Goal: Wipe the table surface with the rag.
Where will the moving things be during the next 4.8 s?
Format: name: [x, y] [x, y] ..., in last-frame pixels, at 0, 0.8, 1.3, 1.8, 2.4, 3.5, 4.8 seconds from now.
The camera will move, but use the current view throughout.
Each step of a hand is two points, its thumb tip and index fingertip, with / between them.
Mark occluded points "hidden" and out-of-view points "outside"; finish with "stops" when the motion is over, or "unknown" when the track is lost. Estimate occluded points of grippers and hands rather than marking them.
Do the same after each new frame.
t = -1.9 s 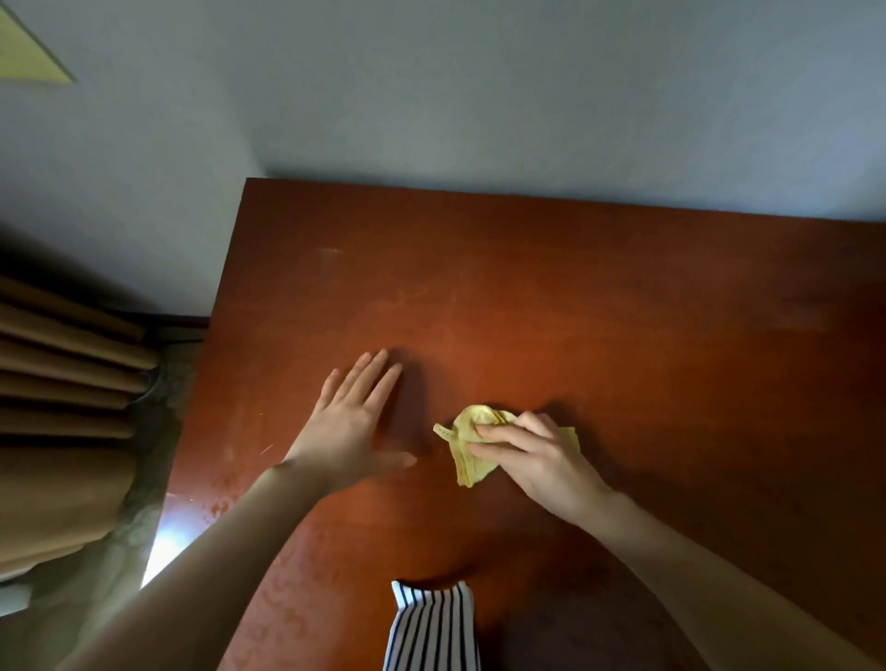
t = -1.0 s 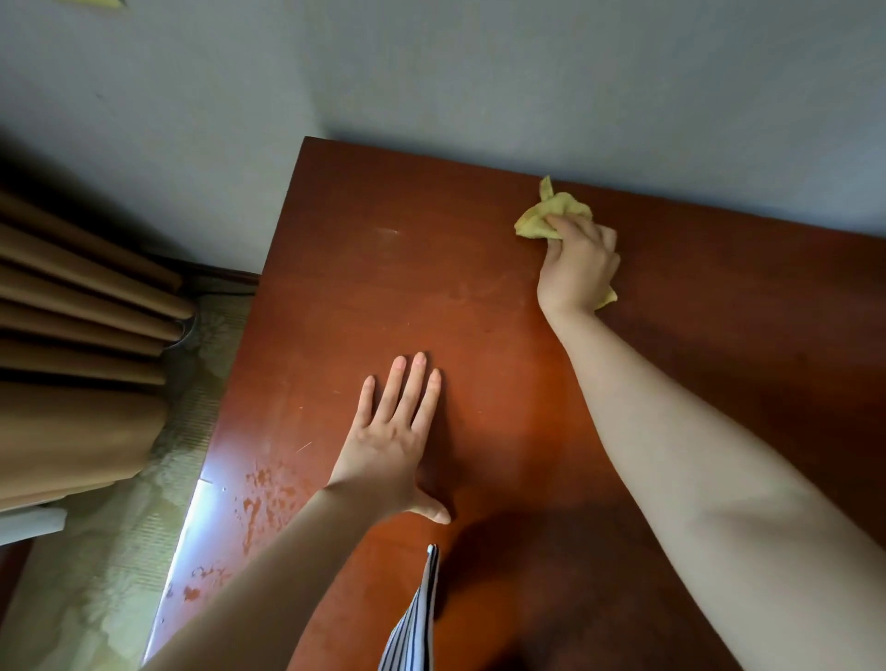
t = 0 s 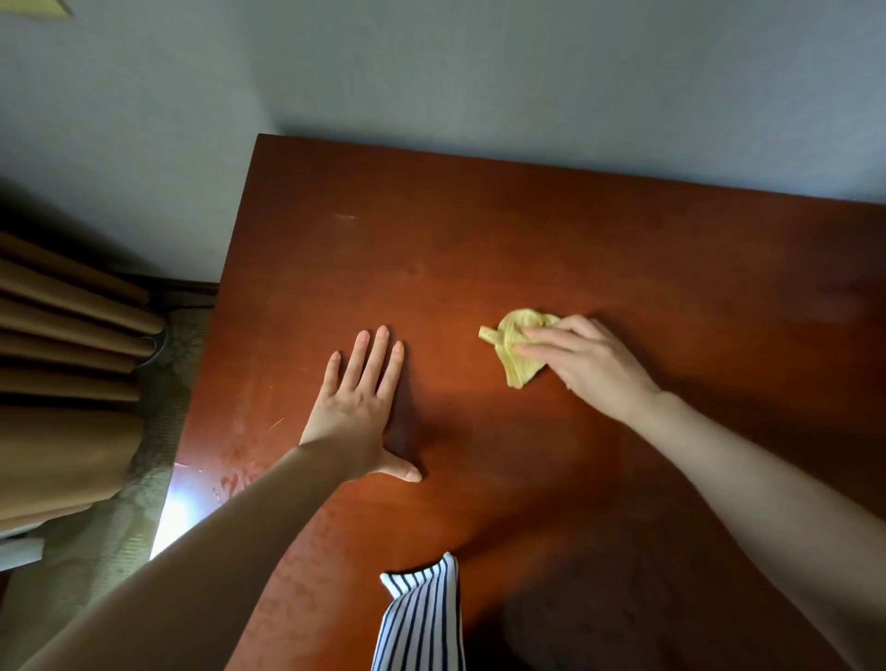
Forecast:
yellow rag: [526, 344] [479, 241] [467, 412] [520, 356] [459, 212] [503, 406] [457, 369]
right hand: [547, 362]/[521, 348] [471, 255]/[441, 238] [448, 442]/[435, 428] [529, 376]/[511, 367] [438, 226]/[429, 211] [528, 423]/[491, 420] [457, 397]/[425, 377]

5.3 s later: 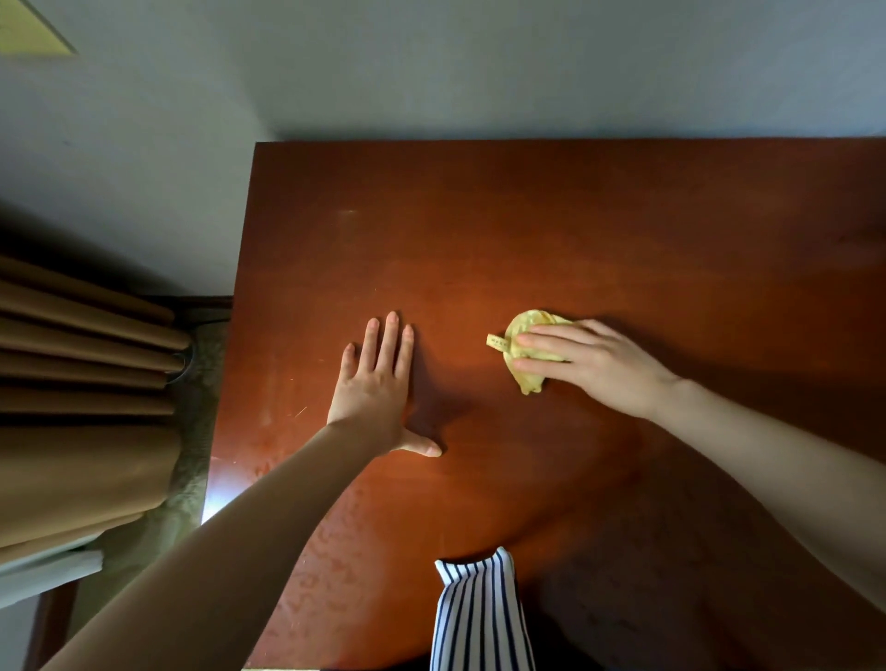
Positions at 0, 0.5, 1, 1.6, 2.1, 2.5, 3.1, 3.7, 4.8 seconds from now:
yellow rag: [537, 347] [507, 199] [440, 261] [380, 430] [339, 471] [374, 392] [404, 332] [310, 481] [429, 239]
left hand: [445, 452]/[405, 320] [446, 448]/[406, 317] [395, 452]/[356, 341] [277, 530]/[258, 398] [281, 512]/[256, 373] [300, 502]/[261, 369] [301, 500]/[263, 367] [298, 500]/[261, 370] [303, 500]/[256, 367]
right hand: [576, 373]/[522, 362] [515, 210]/[487, 199] [433, 273]/[403, 259] [370, 450]/[341, 403] [342, 509]/[327, 465] [398, 418]/[371, 391] [417, 363]/[387, 322] [326, 513]/[291, 476] [441, 260]/[420, 235]

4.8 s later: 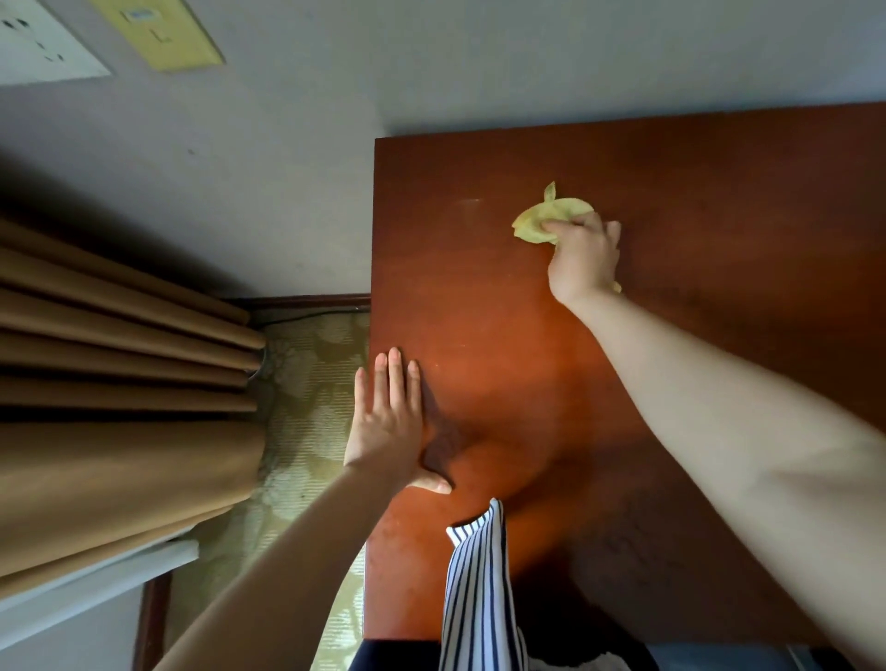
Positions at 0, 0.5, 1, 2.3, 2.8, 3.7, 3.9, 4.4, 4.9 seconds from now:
yellow rag: [558, 223] [493, 383] [454, 542] [385, 406] [442, 565] [527, 259] [502, 200] [410, 277] [530, 271]
left hand: [455, 482]/[405, 356] [448, 473]/[411, 355] [393, 488]/[389, 424] [282, 471]/[299, 406] [312, 506]/[349, 445] [353, 282]/[375, 229] [368, 232]/[395, 182] [385, 254]/[439, 168] [384, 265]/[440, 168]
right hand: [572, 244]/[545, 220] [508, 407]/[475, 378] [479, 562]/[436, 559] [391, 439]/[374, 405] [426, 607]/[437, 569] [504, 273]/[527, 245] [477, 212]/[499, 189] [394, 306]/[390, 275] [545, 311]/[526, 275]

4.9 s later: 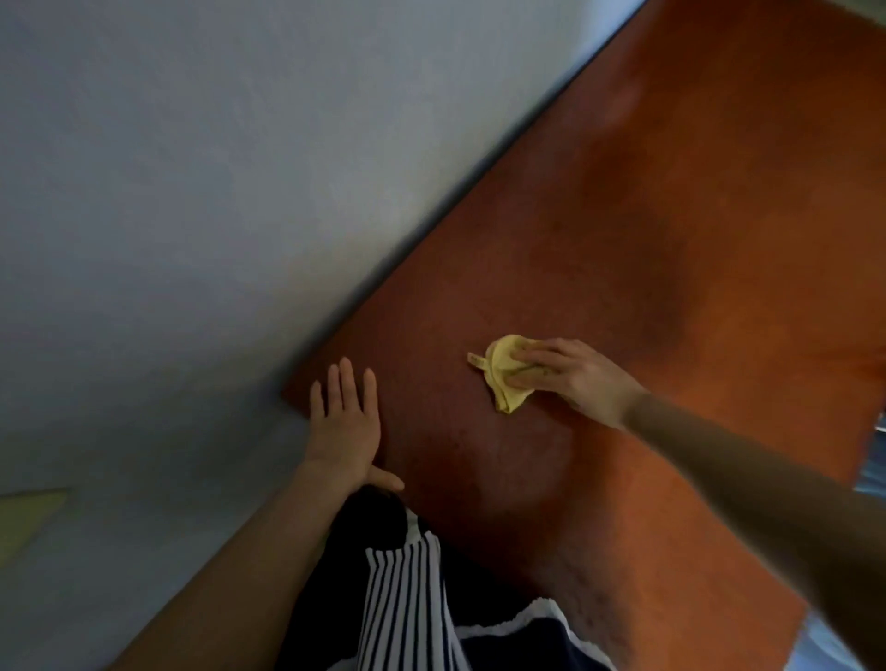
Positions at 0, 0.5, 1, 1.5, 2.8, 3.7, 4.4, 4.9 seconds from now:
yellow rag: [511, 371] [482, 272] [490, 440] [501, 318] [464, 492] [311, 395] [500, 468] [396, 350]
left hand: [402, 484]/[362, 365] [407, 484]/[364, 367] [406, 486]/[364, 369] [411, 485]/[368, 368] [334, 453]/[323, 395] [303, 493]/[252, 428] [414, 474]/[359, 371] [400, 419]/[369, 359]
right hand: [551, 387]/[514, 378] [482, 290]/[468, 268] [491, 465]/[476, 456] [524, 335]/[506, 325] [484, 505]/[458, 509] [317, 411]/[298, 404] [518, 471]/[501, 481] [429, 350]/[406, 355]

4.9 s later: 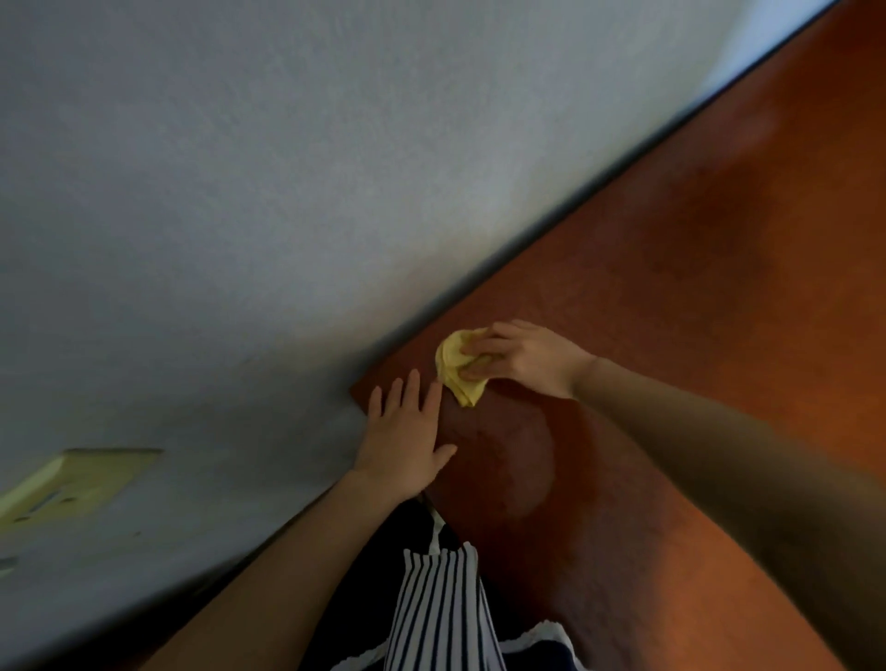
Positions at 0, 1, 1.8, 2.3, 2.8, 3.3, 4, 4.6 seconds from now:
yellow rag: [465, 365] [607, 487] [823, 476] [694, 438] [582, 617] outside [796, 459] outside
left hand: [456, 437]/[436, 369] [549, 480]/[538, 378] [548, 550]/[565, 412] [529, 604]/[537, 459] [583, 662]/[620, 512] outside/[648, 616] outside/[546, 583] outside/[542, 595]
right hand: [498, 372]/[474, 373] [605, 522]/[585, 493] [836, 517]/[813, 469] [697, 462]/[675, 428] [584, 653]/[565, 621] outside [813, 480]/[796, 446] outside

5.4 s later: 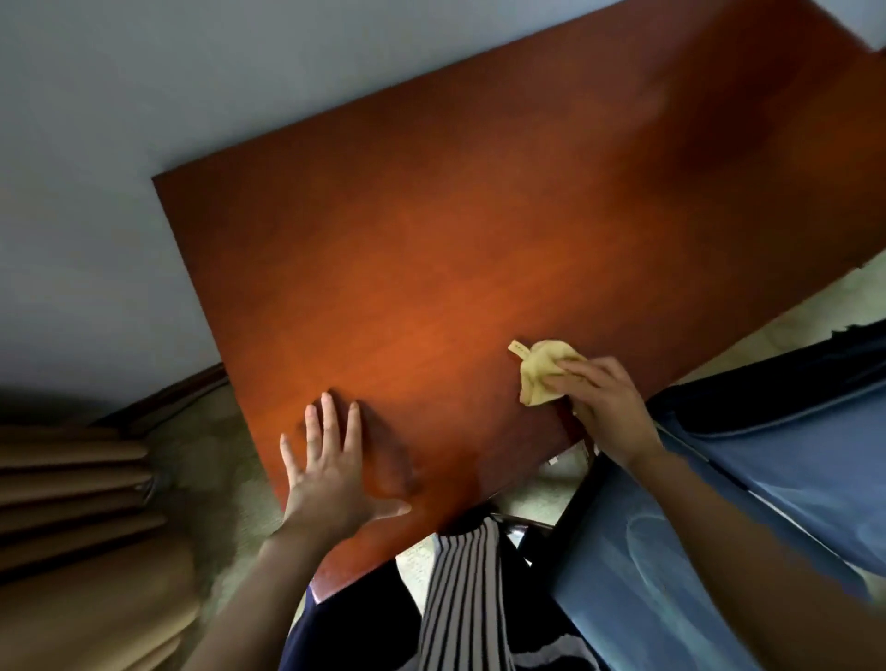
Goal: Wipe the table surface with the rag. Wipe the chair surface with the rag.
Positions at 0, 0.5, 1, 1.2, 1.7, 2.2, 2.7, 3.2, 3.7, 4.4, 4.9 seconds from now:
yellow rag: [550, 372] [533, 299] [475, 468] [547, 423] [628, 361] [455, 495] [414, 626] outside hidden outside outside
left hand: [412, 503]/[347, 398] [427, 529]/[358, 418] [420, 534]/[353, 421] [421, 534]/[355, 421] [417, 547]/[359, 452] [366, 503]/[352, 470] outside/[417, 608] outside unknown
right hand: [580, 404]/[552, 380] [541, 322]/[524, 302] [506, 492]/[476, 481] [588, 443]/[553, 432] [637, 386]/[622, 365] [456, 484]/[445, 460] [436, 605]/[411, 531] outside unknown

